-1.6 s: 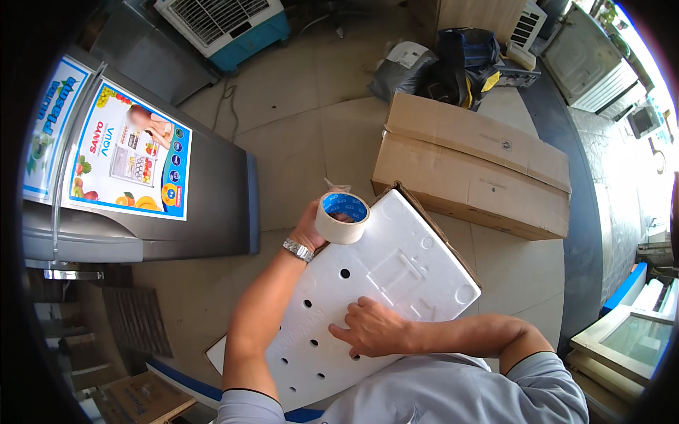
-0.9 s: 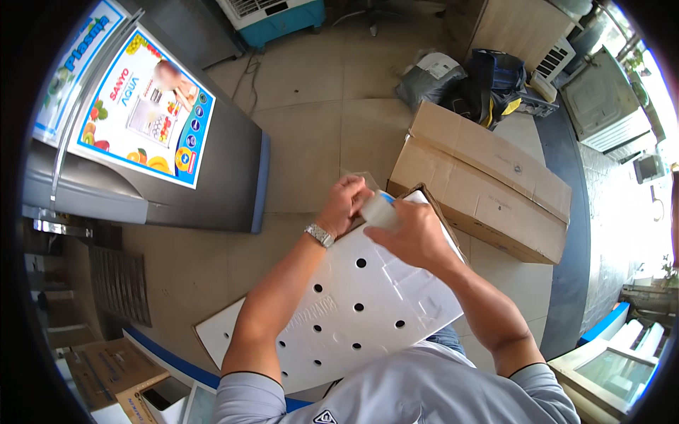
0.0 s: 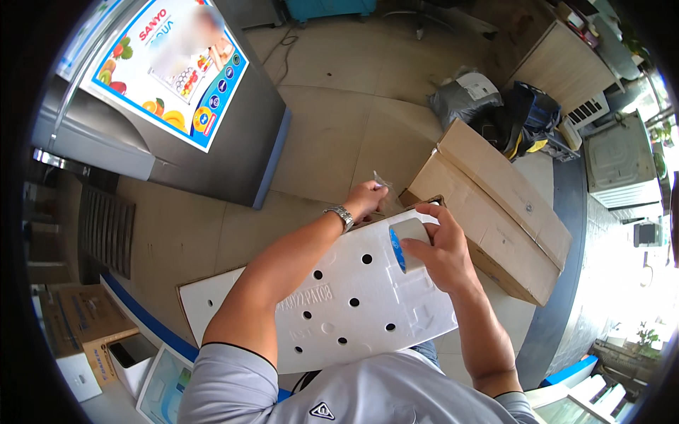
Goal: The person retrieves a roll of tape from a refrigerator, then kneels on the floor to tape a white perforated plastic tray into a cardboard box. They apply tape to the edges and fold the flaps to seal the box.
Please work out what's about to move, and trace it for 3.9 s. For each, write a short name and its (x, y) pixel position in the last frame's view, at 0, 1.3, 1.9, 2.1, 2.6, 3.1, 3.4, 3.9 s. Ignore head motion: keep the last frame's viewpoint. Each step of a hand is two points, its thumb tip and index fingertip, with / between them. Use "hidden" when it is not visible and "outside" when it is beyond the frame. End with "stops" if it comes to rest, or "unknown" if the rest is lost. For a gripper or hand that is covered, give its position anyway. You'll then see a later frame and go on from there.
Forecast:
roll of clear tape with blue core: (410, 245) (461, 350) (444, 347) (437, 347) (437, 344) (437, 339) (435, 339) (430, 333)
open cardboard box with white perforated foam insert: (334, 295) (351, 293) (344, 293) (340, 292) (337, 288) (395, 310) (368, 307) (355, 289)
left hand: (388, 188)/(384, 195) (391, 211)/(387, 225) (381, 212)/(374, 222) (380, 212)/(372, 222) (374, 211)/(367, 219) (440, 288)/(456, 262) (444, 315)/(456, 298) (443, 319)/(452, 297)
right hand: (405, 242)/(418, 211) (452, 364)/(473, 326) (436, 348)/(448, 329) (434, 343)/(445, 322) (432, 340)/(441, 318) (432, 336)/(441, 316) (433, 331)/(441, 309) (427, 327)/(433, 307)

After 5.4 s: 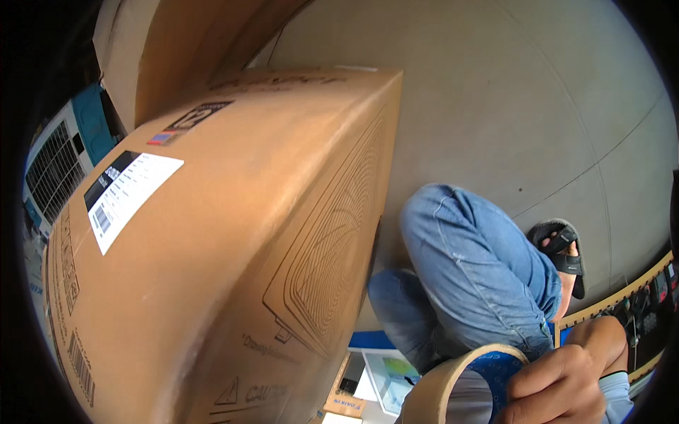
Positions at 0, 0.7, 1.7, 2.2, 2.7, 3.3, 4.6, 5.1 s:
roll of clear tape with blue core: (467, 390) (561, 284) outside (198, 329) (149, 353) outside outside outside
open cardboard box with white perforated foam insert: (228, 254) (249, 222) (249, 222) (251, 240) (237, 355) stops
left hand: outside (219, 417)/outside (277, 402)/(276, 396) (321, 377)/(328, 375) outside/(375, 422) outside outside outside
right hand: outside (581, 273)/(582, 265) outside (150, 322)/(158, 316) unknown

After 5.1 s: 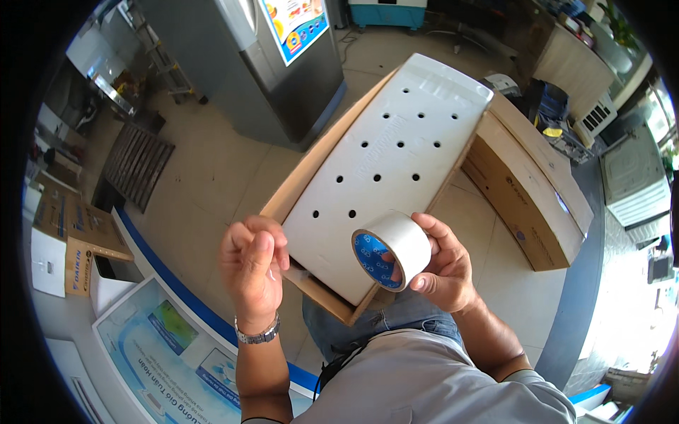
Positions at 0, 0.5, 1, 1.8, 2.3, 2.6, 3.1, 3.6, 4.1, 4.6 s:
roll of clear tape with blue core: (390, 251) (447, 266) (455, 265) (443, 288) (432, 282) (428, 281) (424, 274) (433, 269) (433, 269) (430, 262)
crumpled scrap of clear tape: (288, 242) (370, 287) (396, 285) hidden hidden hidden hidden hidden hidden hidden
left hand: (267, 244)/(256, 249) (356, 253)/(364, 242) (359, 237)/(392, 239) (425, 260)/(439, 244) (408, 254)/(421, 238) (404, 253)/(414, 237) (399, 250)/(399, 239) (414, 251)/(411, 234) stops
right hand: (412, 287)/(414, 213) (462, 299)/(469, 229) (467, 296)/(474, 235) (445, 326)/(470, 276) (435, 317)/(462, 290) (433, 315)/(461, 292) (423, 315)/(462, 289) (419, 312)/(470, 284) (424, 312)/(468, 272) (421, 310)/(465, 279)

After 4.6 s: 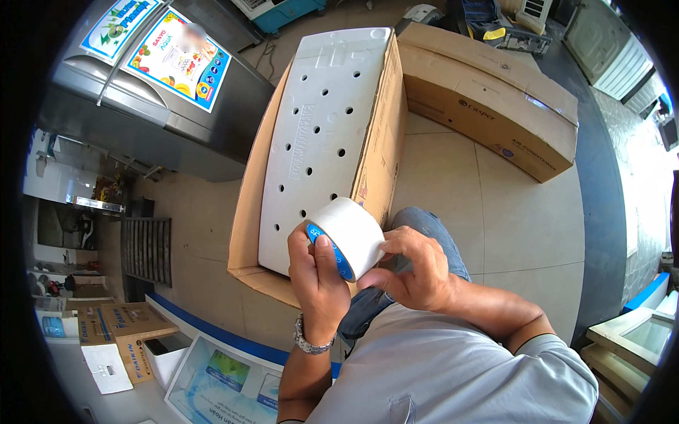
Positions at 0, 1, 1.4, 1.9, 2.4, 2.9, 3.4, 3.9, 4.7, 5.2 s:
roll of clear tape with blue core: (345, 238) (361, 252) (351, 247) (347, 244) (347, 235) (349, 228) (354, 223) (356, 231) (350, 241) (349, 245)
left hand: (322, 238)/(318, 220) (347, 230)/(342, 206) (317, 230)/(316, 210) (307, 232)/(302, 217) (317, 230)/(310, 209) (332, 233)/(337, 219) (347, 237)/(349, 224) (352, 238)/(312, 190) (314, 221)/(313, 210) (316, 228)/(313, 210)
right hand: (358, 288)/(385, 243) (377, 295)/(391, 244) (367, 296)/(388, 255) (359, 294)/(387, 260) (359, 286)/(391, 249) (359, 278)/(385, 249) (363, 273)/(390, 241) (371, 282)/(391, 240) (367, 289)/(384, 237) (365, 292)/(388, 254)

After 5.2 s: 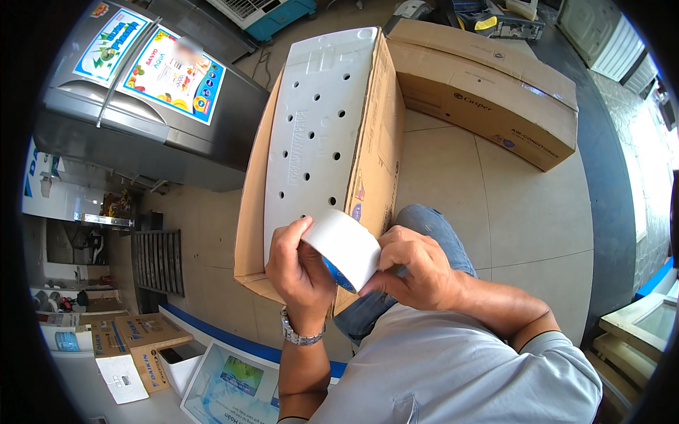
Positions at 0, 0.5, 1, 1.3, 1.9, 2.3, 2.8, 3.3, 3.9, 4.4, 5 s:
left hand: (308, 233)/(304, 217) (302, 238)/(296, 220) (311, 243)/(318, 233) (328, 247)/(333, 242) (343, 255)/(345, 247) (338, 254)/(346, 247) (337, 254)/(346, 245) (339, 258)/(348, 247) (342, 262)/(348, 251) (342, 264)/(349, 254) (344, 261)/(346, 260)
right hand: (361, 294)/(379, 256) (362, 290)/(377, 252) (357, 291)/(380, 257) (362, 271)/(381, 259) (365, 265)/(376, 260) (368, 263)/(373, 256) (369, 266)/(372, 258) (370, 267)/(372, 260) (368, 267)/(370, 261) (369, 268)/(370, 264) (374, 267)/(376, 266)

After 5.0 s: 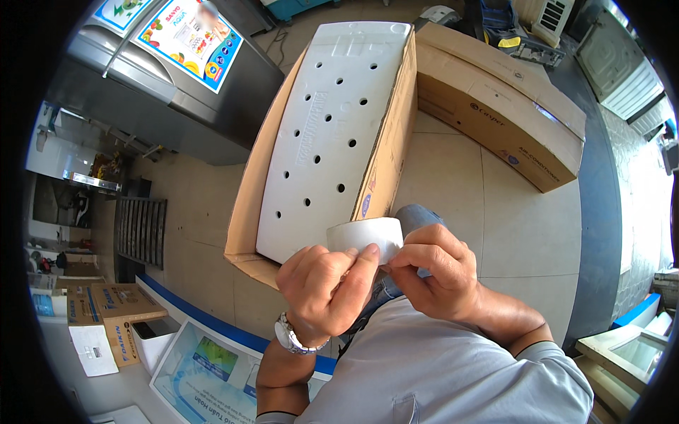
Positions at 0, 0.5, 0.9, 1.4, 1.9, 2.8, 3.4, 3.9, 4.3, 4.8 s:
left hand: (362, 250)/(370, 248) (360, 250)/(367, 251) (359, 251)/(367, 254) (361, 255)/(362, 251) (361, 254)/(362, 253) (365, 255)/(371, 254) (368, 254)/(370, 255) (370, 251)/(362, 261) (368, 250)/(359, 264) (366, 254)/(363, 258)
right hand: (392, 259)/(399, 258) (389, 261)/(395, 257) (387, 264)/(393, 255) (385, 269)/(392, 259) (390, 261)/(393, 252) (407, 259)/(409, 246) (405, 260)/(397, 246) (402, 259)/(388, 240) (399, 255)/(395, 236) (404, 261)/(398, 235)

